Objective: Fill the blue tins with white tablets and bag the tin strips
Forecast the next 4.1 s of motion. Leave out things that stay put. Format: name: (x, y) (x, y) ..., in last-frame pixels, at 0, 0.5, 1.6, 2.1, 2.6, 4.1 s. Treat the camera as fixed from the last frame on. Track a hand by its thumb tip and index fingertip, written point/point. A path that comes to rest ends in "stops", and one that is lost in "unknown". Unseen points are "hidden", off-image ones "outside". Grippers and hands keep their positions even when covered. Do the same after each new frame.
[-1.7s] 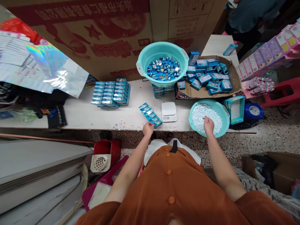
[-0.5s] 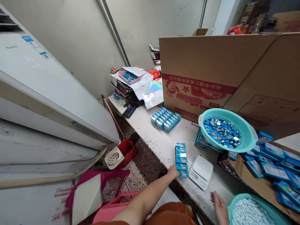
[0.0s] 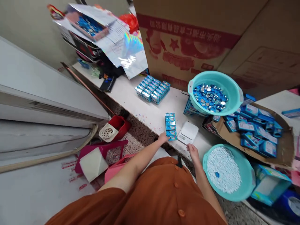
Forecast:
right hand: (189, 143)/(186, 146) (180, 141)/(179, 143) (180, 129)/(181, 129) unknown

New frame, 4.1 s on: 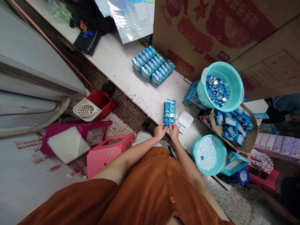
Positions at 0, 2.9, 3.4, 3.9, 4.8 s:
small round blue tin: (202, 159) (202, 159) (203, 161) (190, 135) hidden
left hand: (167, 127)/(165, 124) (159, 128)/(160, 133) (162, 129)/(160, 131) (160, 127)/(160, 128) (164, 123)/(165, 126)
right hand: (170, 125)/(169, 126) (207, 154)/(207, 156) (202, 161)/(202, 160) (190, 134)/(189, 134) (168, 124)/(170, 126)

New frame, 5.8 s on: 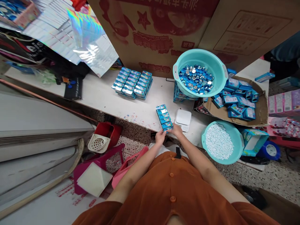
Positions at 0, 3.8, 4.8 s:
strip of blue tin packs: (165, 117) (145, 125) hidden
holographic sticker sheet: hidden (129, 109) (180, 123)
left hand: (166, 131)/(164, 129) (121, 135)/(127, 128) (157, 154)/(179, 119)
right hand: (167, 130)/(171, 125) (144, 102)/(147, 100) unknown

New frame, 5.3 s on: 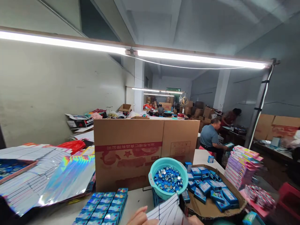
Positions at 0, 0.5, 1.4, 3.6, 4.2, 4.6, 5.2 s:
holographic sticker sheet: (166, 220) (168, 223) outside outside outside outside outside

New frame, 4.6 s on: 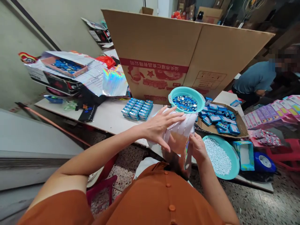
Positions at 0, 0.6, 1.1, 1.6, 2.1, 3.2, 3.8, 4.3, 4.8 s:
holographic sticker sheet: (176, 141) (178, 139) (190, 153) (166, 148) (143, 140) (135, 127) (132, 120) (130, 124) (130, 124)
left hand: (172, 150)/(186, 120) (186, 146)/(204, 126) (183, 147)/(187, 144) (171, 139)/(168, 139) (159, 131)/(152, 135) (144, 118)/(143, 120) (144, 121)/(145, 120) (155, 131)/(154, 130) (156, 129)/(156, 130)
right hand: (188, 133)/(184, 132) (197, 133)/(191, 132) (207, 140)/(201, 140) (181, 138)/(181, 129) (161, 135)/(159, 129) (160, 128)/(161, 130) (160, 128)/(162, 130) (159, 125)/(160, 127) (160, 125)/(162, 127)

